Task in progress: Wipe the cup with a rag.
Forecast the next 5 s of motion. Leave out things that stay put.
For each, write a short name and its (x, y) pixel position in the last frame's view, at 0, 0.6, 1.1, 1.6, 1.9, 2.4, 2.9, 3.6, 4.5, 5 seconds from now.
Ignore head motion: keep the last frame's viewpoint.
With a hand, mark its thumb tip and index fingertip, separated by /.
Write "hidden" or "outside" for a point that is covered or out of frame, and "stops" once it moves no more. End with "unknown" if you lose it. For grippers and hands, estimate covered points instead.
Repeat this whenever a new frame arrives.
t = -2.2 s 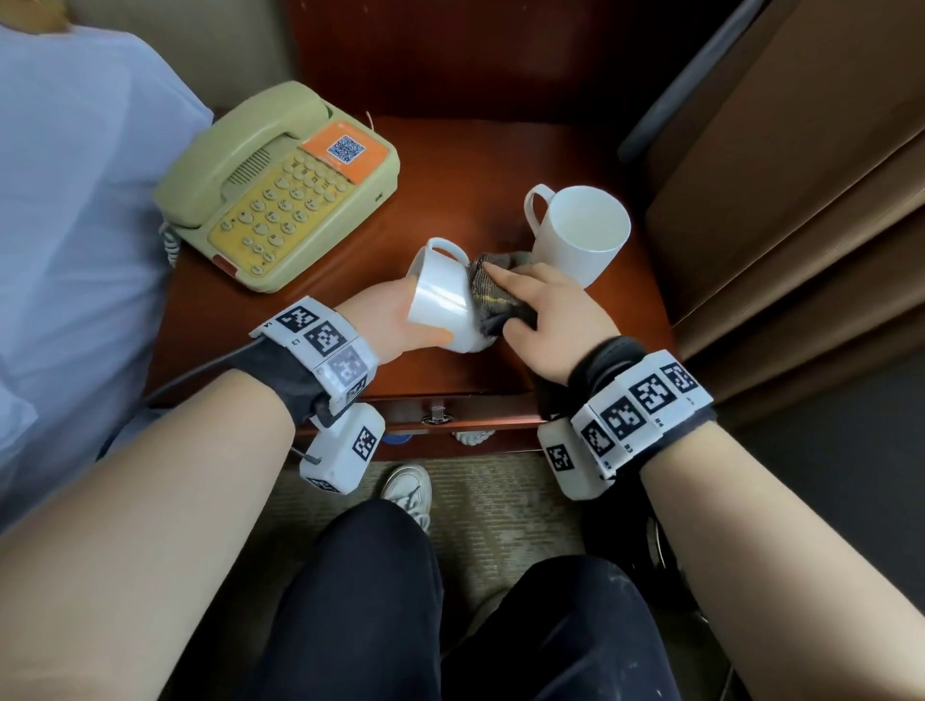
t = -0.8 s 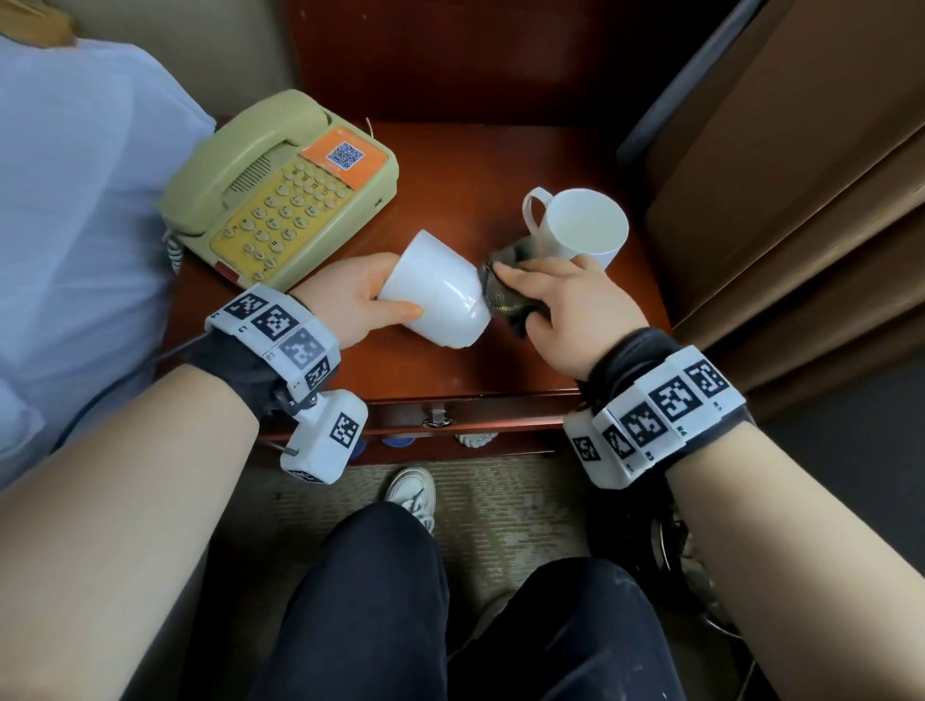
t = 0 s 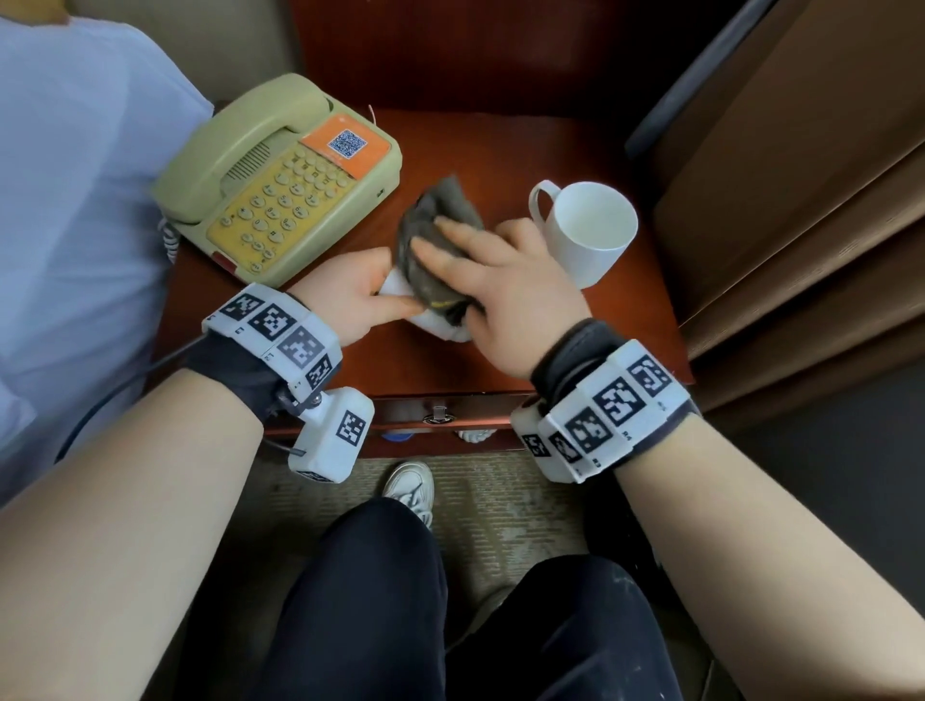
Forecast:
white mug: (426, 311) (418, 291) (414, 308) (421, 308) (402, 331) (395, 305) (407, 294) (405, 287) (409, 289) (398, 263)
dark gray rag: (437, 246) (483, 286) (468, 273) (491, 297) (407, 267) (448, 280) (469, 271) (449, 238) (444, 251) (470, 194)
left hand: (436, 301)/(430, 285) (430, 292)/(427, 270) (424, 335)/(419, 291) (420, 335)/(422, 293) (438, 342)/(443, 311) (387, 376)/(392, 304) (381, 326)/(392, 315) (380, 314)/(391, 311) (383, 318)/(390, 317) (373, 225)/(399, 226)
right hand: (474, 301)/(426, 264) (498, 325)/(469, 258) (489, 304)/(459, 233) (520, 308)/(468, 269) (437, 314)/(389, 287) (487, 307)/(433, 257) (467, 280)/(446, 239) (462, 271)/(417, 237) (419, 228)/(422, 242) (463, 233)/(454, 164)

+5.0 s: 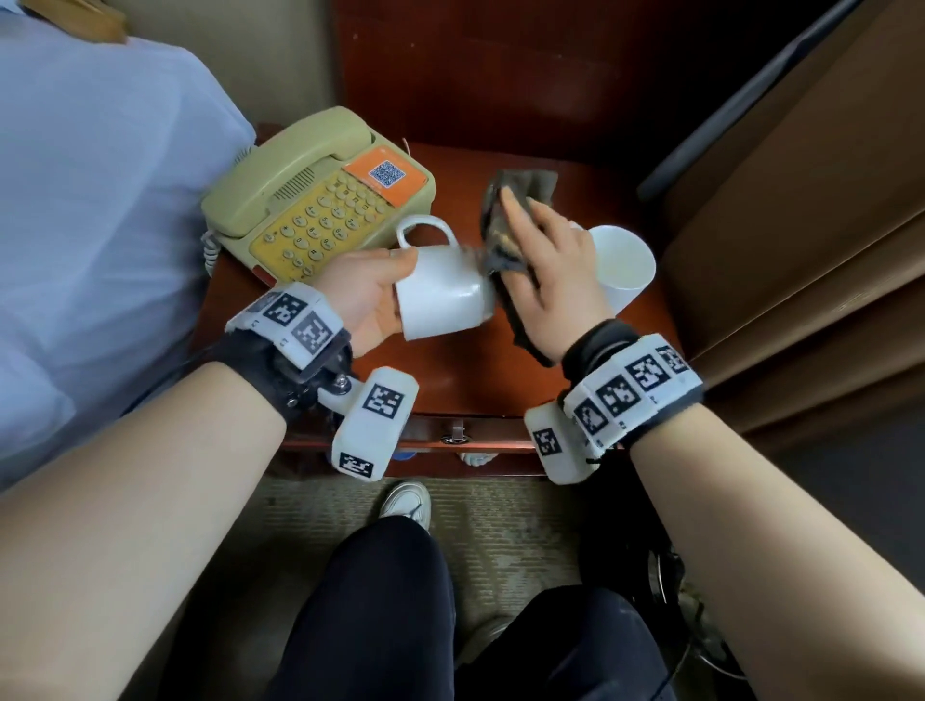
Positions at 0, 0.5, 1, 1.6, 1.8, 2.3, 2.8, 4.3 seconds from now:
white mug: (442, 289) (432, 282) (439, 265) (509, 233) (517, 207) (501, 182) stops
white mug: (620, 266) (620, 266) (620, 266) (620, 266) (620, 266) (620, 266) (608, 285) (529, 324)
dark gray rag: (510, 231) (505, 249) (517, 282) (709, 232) (717, 247) (695, 291) (701, 309) (577, 324)
left hand: (417, 252)/(441, 255) (389, 249)/(420, 257) (415, 263)/(434, 250) (486, 231)/(478, 237) (500, 210)/(483, 214) (559, 223)/(588, 156) (609, 311)/(633, 234) (543, 364)/(520, 286)
right hand: (502, 265)/(496, 202) (526, 301)/(483, 253) (529, 332)/(498, 280) (717, 242)/(727, 164) (719, 257)/(731, 185) (693, 293)/(709, 234) (699, 322)/(718, 263) (586, 358)/(564, 311)

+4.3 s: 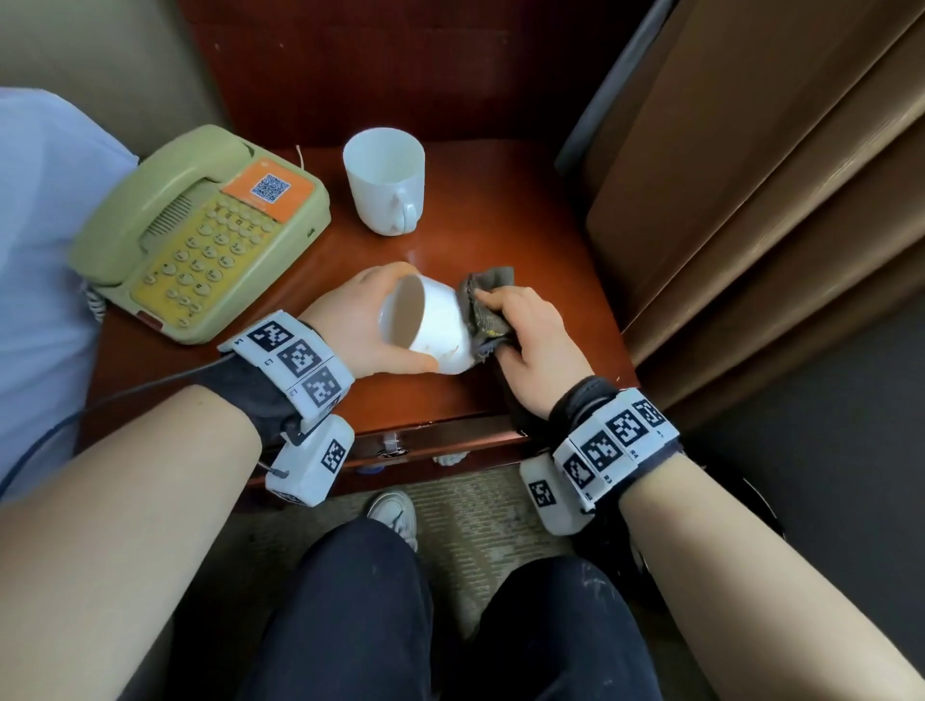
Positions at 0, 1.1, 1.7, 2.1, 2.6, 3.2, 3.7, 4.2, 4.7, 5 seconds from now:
white mug: (431, 324) (403, 335) (416, 336) (399, 360) (403, 349) (419, 335) (400, 325) (398, 327) (399, 353) (416, 331)
dark gray rag: (487, 314) (458, 331) (461, 314) (412, 326) (433, 334) (479, 301) (424, 307) (423, 308) (378, 319) (506, 331)
left hand: (443, 365)/(423, 284) (395, 341)/(377, 286) (393, 331)/(383, 328) (391, 341)/(380, 345) (389, 363)/(384, 356) (390, 364)/(379, 361) (412, 369)/(382, 264) (414, 368)/(380, 281) (424, 375)/(375, 294) (414, 384)/(376, 301)
right hand: (502, 347)/(472, 301) (466, 340)/(457, 291) (484, 318)/(436, 283) (438, 324)/(387, 288) (472, 334)/(411, 302) (497, 312)/(465, 262) (457, 315)/(411, 279) (456, 324)/(406, 294) (414, 317)/(361, 279) (531, 321)/(480, 304)

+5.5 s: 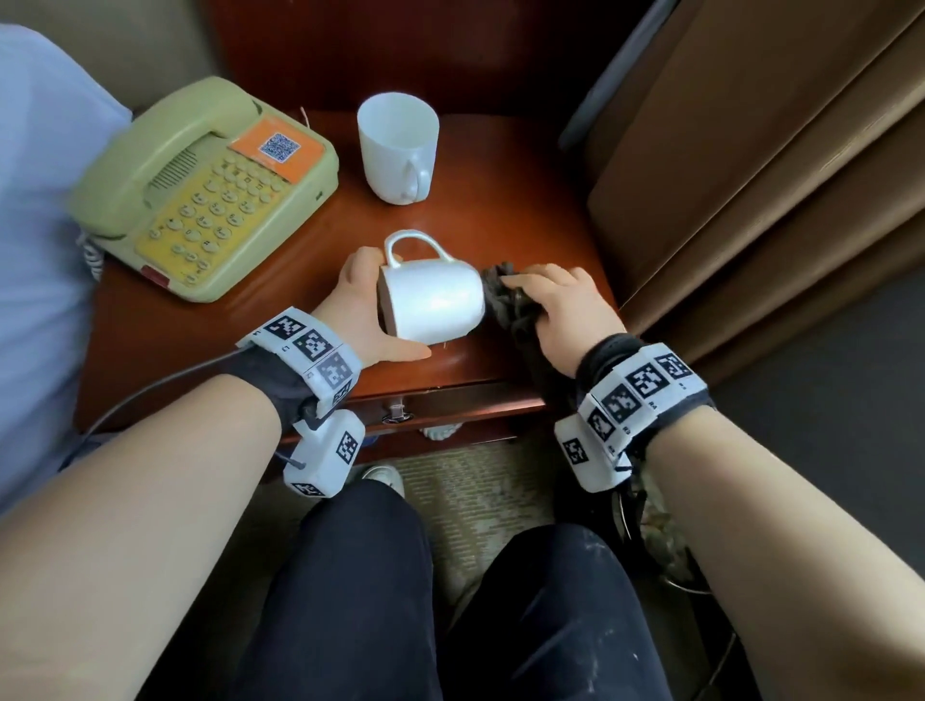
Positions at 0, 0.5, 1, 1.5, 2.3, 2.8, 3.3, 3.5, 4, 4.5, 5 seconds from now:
white mug: (431, 299) (428, 311) (420, 296) (415, 332) (420, 309) (414, 321) (423, 321) (416, 321) (420, 317) (418, 306) (407, 321)
dark gray rag: (513, 308) (482, 303) (488, 298) (395, 296) (468, 284) (462, 308) (503, 313) (440, 272) (472, 289) (505, 313) (441, 285)
left hand: (421, 348)/(385, 264) (427, 329)/(394, 262) (419, 354)/(405, 249) (402, 357)/(386, 258) (398, 356)/(393, 255) (409, 334)/(381, 276) (407, 349)/(384, 284) (422, 348)/(390, 283) (413, 342)/(382, 282) (420, 357)/(380, 269) (409, 353)/(372, 271)
right hand: (546, 307)/(500, 270) (511, 314)/(473, 266) (532, 305)/(477, 271) (445, 331)/(400, 317) (514, 280)/(449, 271) (506, 305)/(441, 299) (542, 315)/(476, 291) (477, 272)/(417, 243) (499, 307)/(451, 302) (547, 320)/(485, 284) (484, 296)/(425, 269)

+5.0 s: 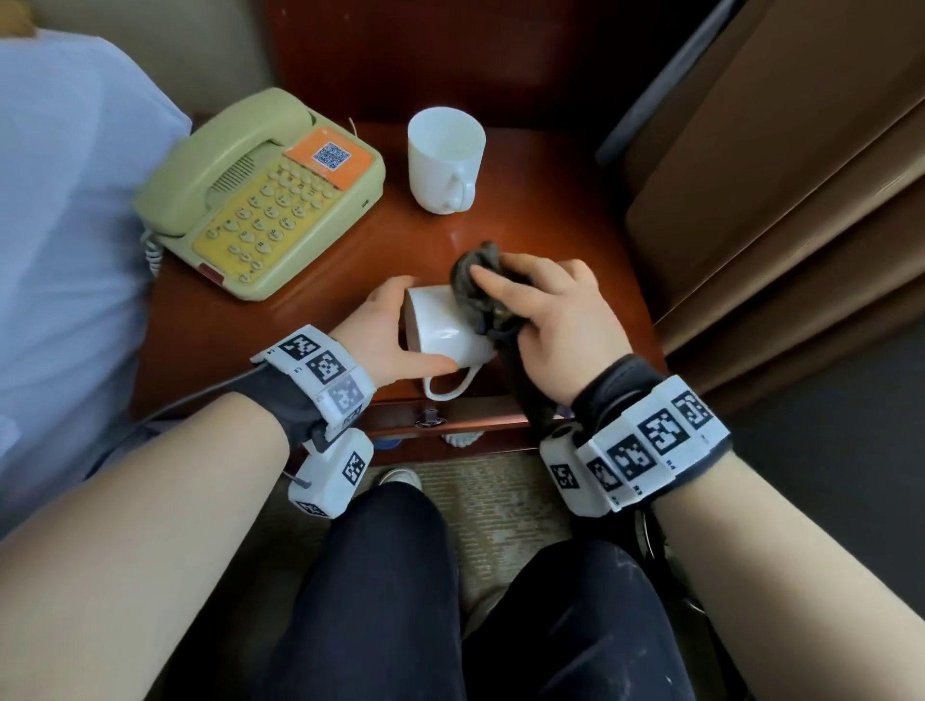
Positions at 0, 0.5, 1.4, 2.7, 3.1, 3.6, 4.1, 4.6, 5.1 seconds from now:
white mug: (447, 328) (454, 326) (457, 305) (462, 318) (465, 321) (445, 324) (450, 323) (470, 330) (447, 285)
dark gray rag: (487, 295) (523, 295) (540, 316) (552, 294) (533, 303) (473, 294) (488, 283) (562, 308) (588, 299)
left hand: (448, 360)/(414, 278) (447, 366)/(420, 284) (457, 356)/(433, 261) (455, 376)/(425, 272) (458, 376)/(431, 274) (443, 376)/(421, 273) (444, 376)/(421, 272) (447, 383)/(441, 278) (437, 320)/(442, 207)
right hand: (530, 307)/(471, 278) (562, 303)/(510, 250) (571, 327)/(558, 259) (603, 301)/(552, 249) (575, 311)/(520, 271) (529, 309)/(462, 278) (525, 274)/(467, 250) (599, 291)/(558, 267) (635, 288)/(582, 248)

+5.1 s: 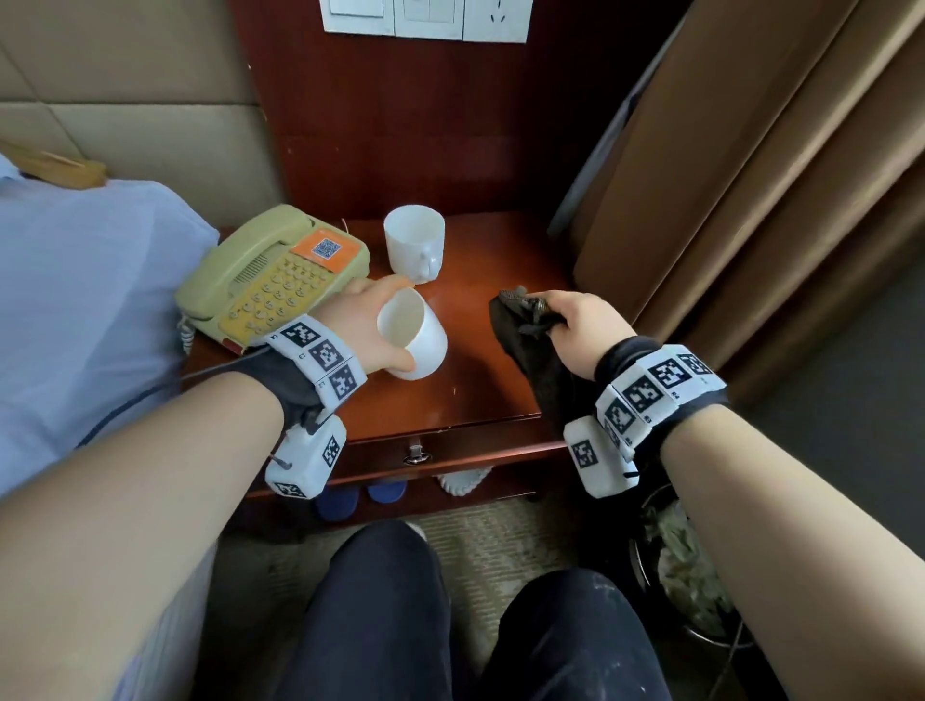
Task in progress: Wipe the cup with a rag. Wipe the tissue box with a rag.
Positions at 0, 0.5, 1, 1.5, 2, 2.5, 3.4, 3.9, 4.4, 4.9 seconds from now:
white mug: (413, 334) (391, 315) (397, 317) stops
dark gray rag: (529, 337) (501, 333) (505, 322) (444, 370) (478, 376) stops
left hand: (407, 362)/(406, 277) (389, 337)/(382, 275) (394, 343)/(392, 273) (395, 341)/(392, 270) (500, 238)/(482, 131) outside unknown
right hand: (560, 323)/(519, 298) (506, 319)/(498, 282) (513, 325)/(504, 290) (449, 404)/(438, 359) (589, 292)/(589, 180) outside unknown

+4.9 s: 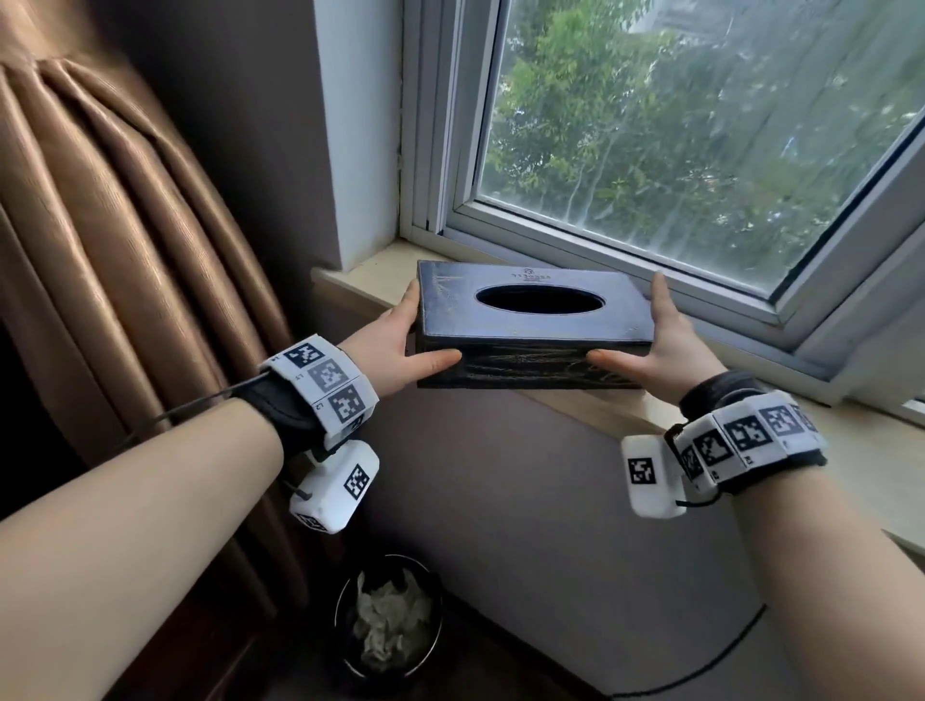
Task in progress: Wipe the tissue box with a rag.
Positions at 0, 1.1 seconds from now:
black tissue box: (533, 325) outside
left hand: (460, 353)/(418, 274) outside
right hand: (589, 355)/(657, 272) outside

